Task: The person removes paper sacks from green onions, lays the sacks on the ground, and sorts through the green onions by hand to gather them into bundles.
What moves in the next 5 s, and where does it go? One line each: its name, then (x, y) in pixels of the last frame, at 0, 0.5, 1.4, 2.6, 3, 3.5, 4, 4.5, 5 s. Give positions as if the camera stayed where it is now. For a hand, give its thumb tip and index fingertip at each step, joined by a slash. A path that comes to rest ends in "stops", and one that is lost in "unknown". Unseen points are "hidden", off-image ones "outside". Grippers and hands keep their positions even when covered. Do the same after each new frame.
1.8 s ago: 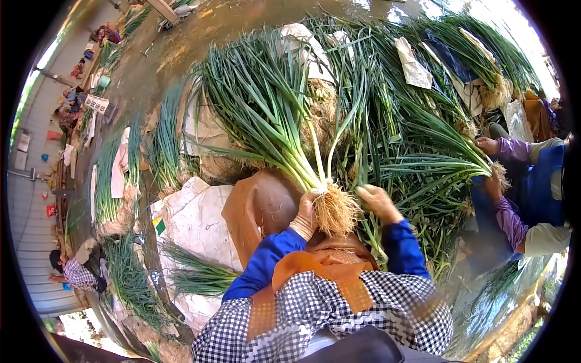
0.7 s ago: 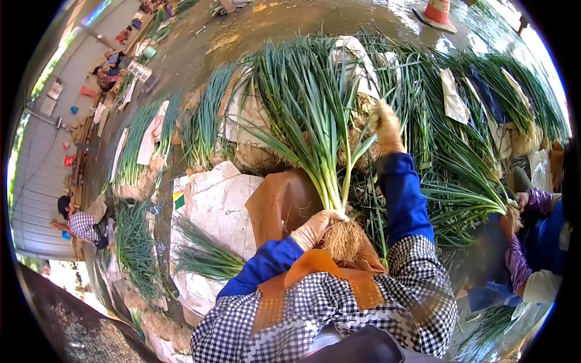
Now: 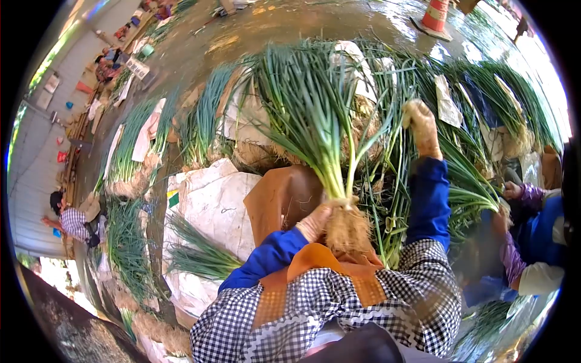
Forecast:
large bunch of green onions: (325, 154) (319, 119) (342, 143) (202, 143) (117, 179) (173, 237) (214, 249) (209, 238) (212, 238)
left hand: (346, 202)/(357, 202) (244, 146)/(265, 127) (269, 169)/(287, 148) (100, 212)/(106, 170) (52, 237)/(49, 206) (204, 246)/(207, 242) (252, 259)/(255, 258) (230, 244)/(230, 241) (354, 177)/(359, 173)
right hand: (400, 114)/(398, 114) (312, 199)/(301, 180) (382, 207)/(376, 198) (319, 132)/(318, 129) (354, 134)/(353, 136) (396, 204)/(397, 211) (348, 208)/(348, 202) (392, 207)/(394, 210) (386, 188)/(388, 183)

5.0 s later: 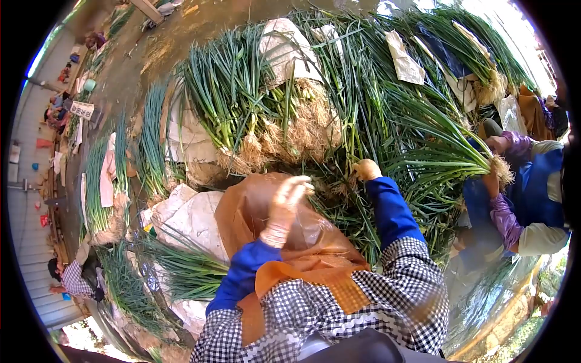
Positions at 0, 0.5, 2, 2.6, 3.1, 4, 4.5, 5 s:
bunch of green onions: (354, 141) (350, 135) (330, 133) (342, 158) (343, 168) (255, 84) (242, 125) (269, 145)
left hand: (301, 188)/(306, 181) (332, 186)/(331, 177) (323, 183)/(329, 180) (335, 192)/(338, 188) (336, 212)/(335, 201) (246, 131)/(268, 119) (269, 148)/(270, 143) (303, 166)/(306, 158)
right hand: (351, 171)/(353, 164) (350, 163)/(346, 165) (343, 160)/(348, 165) (336, 186)/(331, 176) (342, 165)/(351, 163) (370, 207)/(376, 205) (387, 140)/(401, 134) (349, 216)/(349, 210)

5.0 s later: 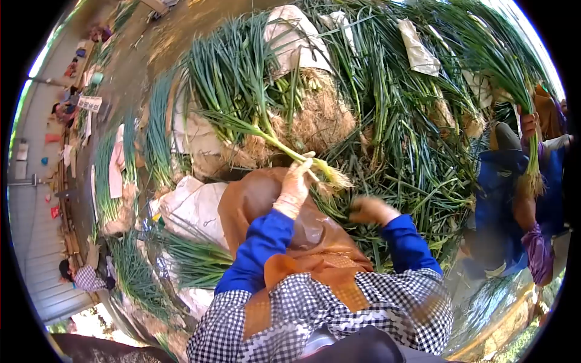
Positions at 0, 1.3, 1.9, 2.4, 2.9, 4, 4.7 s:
bunch of green onions: (272, 141) (241, 126) (261, 125) (263, 122) (343, 147) (323, 138) (323, 133)
left hand: (309, 162)/(311, 154) (272, 146)/(280, 138) (291, 154)/(299, 148) (303, 157)/(309, 155) (349, 192)/(349, 188) (315, 178)/(323, 176) (328, 183)/(328, 176)
right hand: (355, 213)/(356, 206) (371, 174)/(374, 175) (368, 207)/(371, 197) (377, 125)/(377, 127) (360, 152)/(359, 160) (356, 235)/(361, 232) (348, 237)/(353, 243)

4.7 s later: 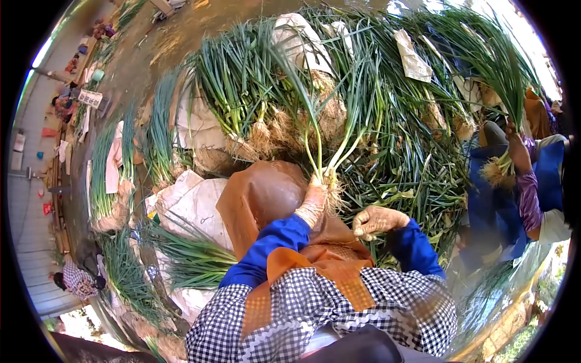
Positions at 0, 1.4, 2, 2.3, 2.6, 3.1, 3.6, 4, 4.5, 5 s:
bunch of green onions: (327, 127) (330, 129) (280, 112) (313, 139) (325, 146) (323, 145) (319, 142) (319, 140) (322, 136) (312, 138)
left hand: (331, 175)/(330, 168) (343, 184)/(345, 181) (310, 156)/(312, 149) (349, 191)/(352, 187) (351, 203)/(352, 196) (344, 197)/(341, 194) (339, 191)/(335, 187) (334, 189)/(333, 186) (331, 183)/(337, 180) (321, 193)/(332, 192)
right hand: (354, 222)/(358, 229) (352, 160)/(347, 163) (379, 141)/(377, 138) (357, 184)/(350, 175) (368, 145)/(361, 157) (363, 157)/(367, 151) (363, 237)/(366, 233) (338, 188)/(341, 185) (415, 225)/(417, 222) (330, 136)/(326, 138)

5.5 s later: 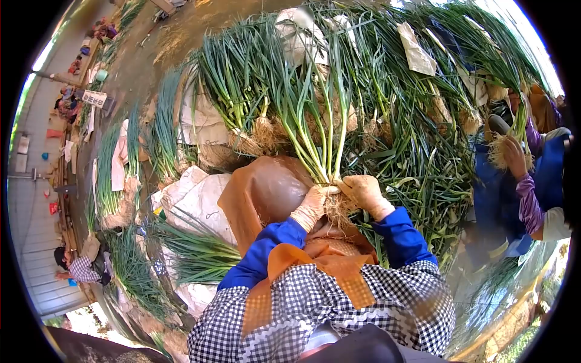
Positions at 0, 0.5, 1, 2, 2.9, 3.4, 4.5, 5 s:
bunch of green onions: (318, 136) (316, 141) (316, 136) (320, 136) (186, 91) (237, 114) (234, 120) (246, 131)
small clump of green onions: hidden hidden hidden hidden (331, 88) (322, 83) (327, 106) (338, 109)
left hand: (338, 188)/(341, 181) (336, 188)/(338, 180) (340, 193)/(342, 177) (329, 176)/(337, 177) (198, 139)/(200, 123) (254, 151)/(260, 146) (255, 149)/(260, 142) (286, 157)/(286, 153)
right hand: (339, 185)/(350, 189) (344, 158)/(342, 162) (337, 187)/(338, 179) (373, 185)/(372, 188) (381, 165)/(388, 167) (298, 110)/(301, 99) (334, 143)/(332, 137) (357, 140)/(354, 133)

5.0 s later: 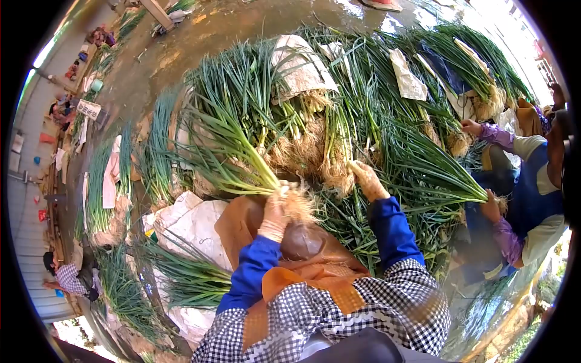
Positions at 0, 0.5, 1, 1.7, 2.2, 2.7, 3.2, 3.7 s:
bunch of green onions: (245, 162) (271, 169) (269, 173) (273, 169) (271, 164) (264, 161) (279, 175) (281, 175)
left hand: (284, 188)/(284, 183) (324, 203)/(327, 201) (327, 204)/(329, 203) (321, 198)/(328, 194) (314, 197)/(321, 190) (313, 196)/(319, 190) (330, 205)/(338, 204) (324, 202)/(331, 200)
right hand: (351, 170)/(348, 164) (370, 231)/(375, 234) (333, 162)/(330, 151) (352, 170)/(355, 167) (343, 143)/(348, 143) (339, 144)/(342, 144) (337, 164)/(336, 167) (385, 219)/(395, 221)

